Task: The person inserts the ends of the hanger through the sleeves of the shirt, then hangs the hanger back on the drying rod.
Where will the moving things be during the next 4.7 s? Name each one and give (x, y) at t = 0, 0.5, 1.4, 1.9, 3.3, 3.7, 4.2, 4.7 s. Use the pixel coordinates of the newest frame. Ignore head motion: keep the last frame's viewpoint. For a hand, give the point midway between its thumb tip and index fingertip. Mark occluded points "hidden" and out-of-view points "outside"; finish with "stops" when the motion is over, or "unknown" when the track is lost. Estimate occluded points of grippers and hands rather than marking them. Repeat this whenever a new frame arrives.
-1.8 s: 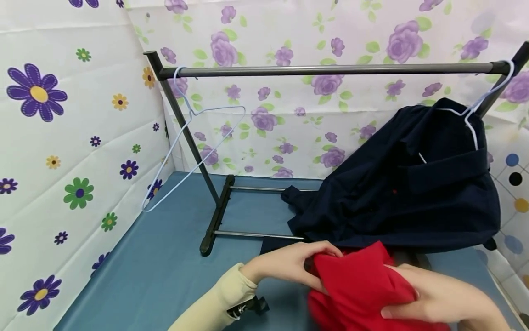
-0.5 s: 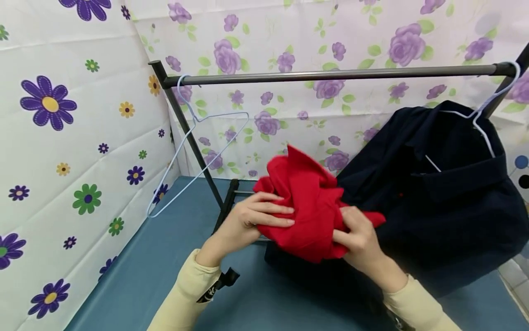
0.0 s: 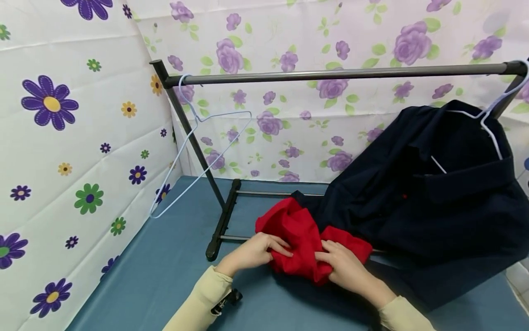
red button-up shirt: (304, 241) (306, 246) (300, 247) (310, 267) (298, 243) (296, 240) (301, 254) (306, 260)
left hand: (278, 249) (278, 257) (250, 204) (298, 248) (266, 221) (257, 217) (264, 233) (272, 251)
right hand: (317, 259) (312, 264) (317, 209) unknown

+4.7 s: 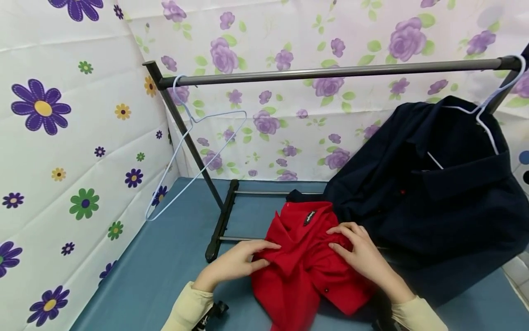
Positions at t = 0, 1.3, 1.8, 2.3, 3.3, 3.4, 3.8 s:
red button-up shirt: (306, 259) (315, 253) (316, 253) (310, 253) (313, 217) (312, 205) (294, 166)
left hand: (271, 251) (273, 211) (286, 208) (273, 204) (228, 168) (223, 160) (182, 128)
right hand: (325, 236) (260, 250) (273, 253) (281, 259) (343, 175) (346, 161) (358, 110)

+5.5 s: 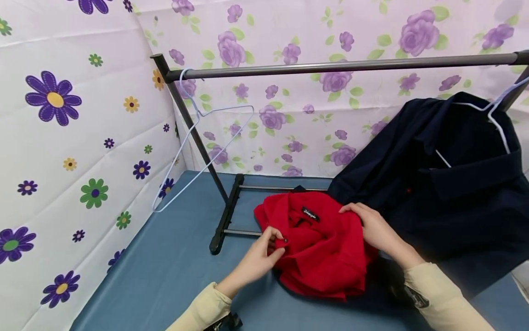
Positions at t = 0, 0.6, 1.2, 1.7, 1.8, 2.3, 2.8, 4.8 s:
red button-up shirt: (316, 243) (317, 243) (315, 245) (316, 247) (316, 247) (317, 247) (313, 240) (293, 177)
left hand: (280, 243) (255, 228) (269, 209) (274, 220) (274, 220) (270, 216) (260, 195) (196, 80)
right hand: (337, 216) (359, 209) (326, 237) (325, 250) (327, 252) (337, 236) (345, 212) (398, 85)

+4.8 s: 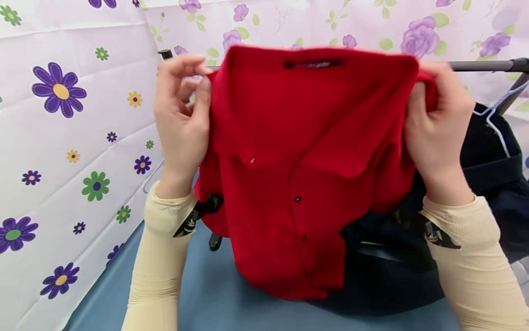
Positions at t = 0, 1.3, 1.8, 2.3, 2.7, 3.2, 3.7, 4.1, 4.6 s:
red button-up shirt: (302, 165) (298, 251) (298, 249) (298, 249) (298, 249) (297, 250) (297, 252) (295, 245) (295, 237)
left hand: (206, 73) (254, 212) (253, 200) (262, 187) (274, 199) (274, 214) (263, 215) (255, 195) (253, 179)
right hand: (399, 82) (335, 214) (333, 192) (306, 175) (296, 176) (298, 190) (310, 195) (323, 194) (325, 206)

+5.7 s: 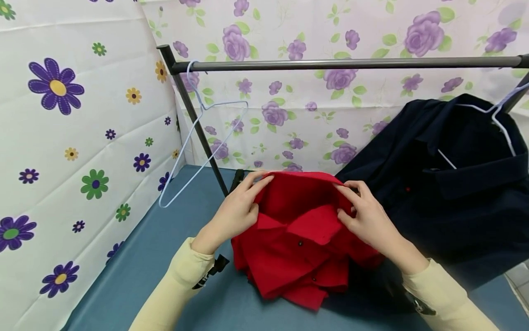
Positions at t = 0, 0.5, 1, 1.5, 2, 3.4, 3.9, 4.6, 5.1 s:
red button-up shirt: (299, 237) (299, 237) (301, 237) (301, 237) (302, 238) (302, 244) stops
light blue wire hanger: (204, 134) (204, 134) (204, 134) (204, 134) (204, 134) (204, 134) (207, 133) (210, 132) (216, 118)
left hand: (261, 187) (261, 190) (267, 199) (271, 198) (274, 201) (184, 151) (190, 162) (200, 176) (203, 171)
right hand: (331, 199) (332, 202) (332, 199) (331, 188) (335, 181) (338, 183) (338, 186) stops

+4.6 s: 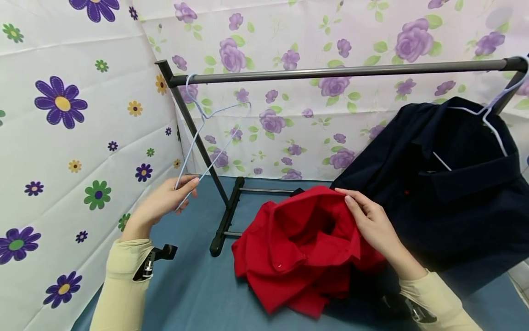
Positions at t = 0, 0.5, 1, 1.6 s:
light blue wire hanger: (208, 141) (214, 126) (221, 135) (238, 181)
left hand: (199, 183) (201, 178) (203, 195) (205, 223)

